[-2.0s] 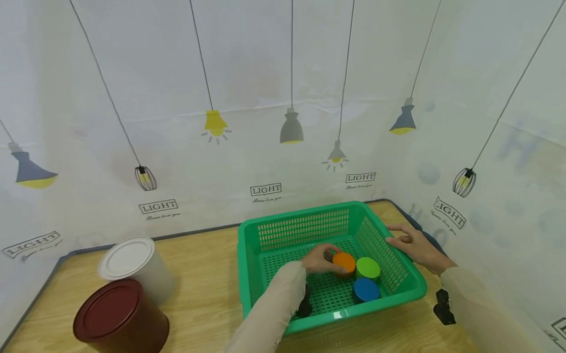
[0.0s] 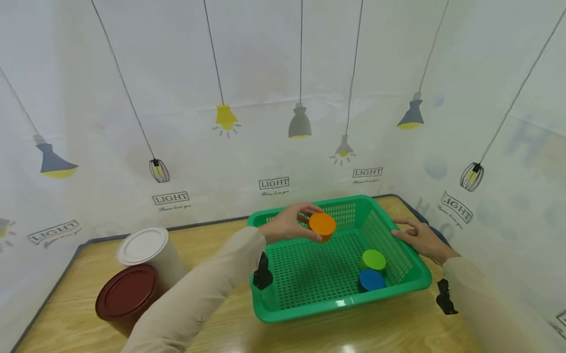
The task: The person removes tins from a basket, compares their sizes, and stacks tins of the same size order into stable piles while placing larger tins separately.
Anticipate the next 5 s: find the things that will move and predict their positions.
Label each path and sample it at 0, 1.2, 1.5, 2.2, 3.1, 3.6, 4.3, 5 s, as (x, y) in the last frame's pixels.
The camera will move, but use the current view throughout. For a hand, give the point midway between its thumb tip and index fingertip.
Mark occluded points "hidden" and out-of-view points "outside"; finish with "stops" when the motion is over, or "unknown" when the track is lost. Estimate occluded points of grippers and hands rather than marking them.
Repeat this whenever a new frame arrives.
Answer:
small orange tin: (322, 227) (225, 255) (216, 274) (222, 289) stops
left hand: (322, 224) (229, 248) (220, 265) (227, 280) (234, 244) (314, 239) (346, 212) (368, 241)

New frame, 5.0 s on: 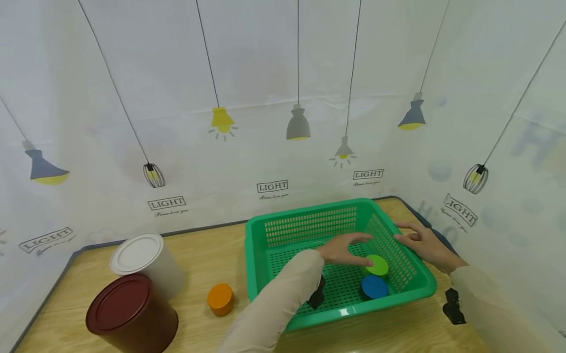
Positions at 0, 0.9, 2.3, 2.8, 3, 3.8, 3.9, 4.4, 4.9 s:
small lime green tin: (377, 267) (373, 265) (368, 264) (358, 266) (356, 268) (352, 272) (352, 272) (351, 272) (347, 267)
left hand: (369, 246) (375, 257) (371, 258) (355, 259) (353, 258) (355, 264) (356, 264) (353, 268) (349, 263)

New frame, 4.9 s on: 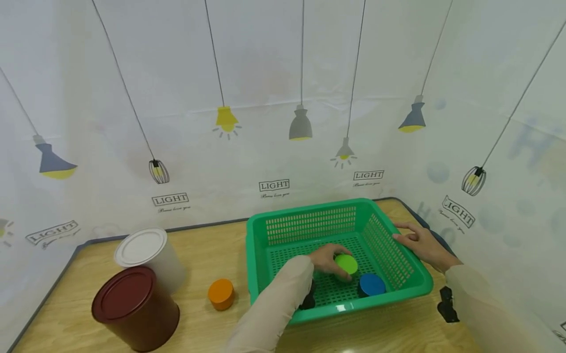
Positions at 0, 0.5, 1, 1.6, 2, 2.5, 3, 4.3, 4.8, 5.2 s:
small lime green tin: (346, 266) (342, 257) (337, 261) (298, 257) (280, 270) (252, 263) (224, 264) (216, 285) stops
left hand: (348, 262) (344, 254) (341, 258) (307, 252) (289, 262) (262, 252) (235, 253) (225, 272) (224, 266) (253, 246)

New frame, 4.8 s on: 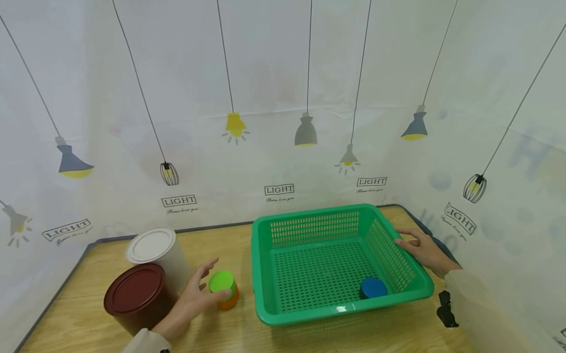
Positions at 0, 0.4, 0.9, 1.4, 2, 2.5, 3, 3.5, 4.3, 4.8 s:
small blue tin: (373, 289) (373, 289) (373, 289) (373, 289) (373, 289) (373, 289) (373, 289) (373, 290) (364, 285) (353, 270)
left hand: (229, 266) (258, 247) (318, 245) (349, 234) (341, 243) (360, 256) (371, 273) (368, 283) (360, 278) (351, 265)

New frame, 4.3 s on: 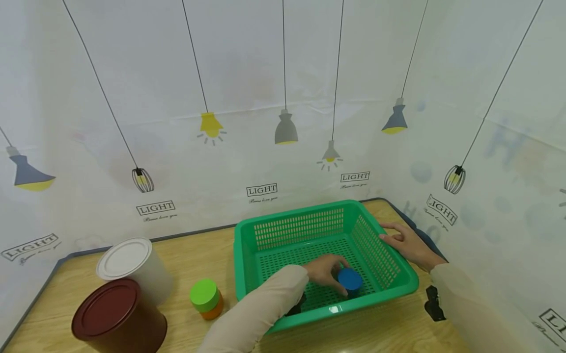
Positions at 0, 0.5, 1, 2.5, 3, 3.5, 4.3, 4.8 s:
small blue tin: (350, 282) (340, 268) (339, 267) (304, 243) (271, 252) (220, 260) (200, 283) (199, 283)
left hand: (346, 276) (338, 263) (341, 261) (308, 238) (275, 246) (228, 251) (206, 271) (206, 271)

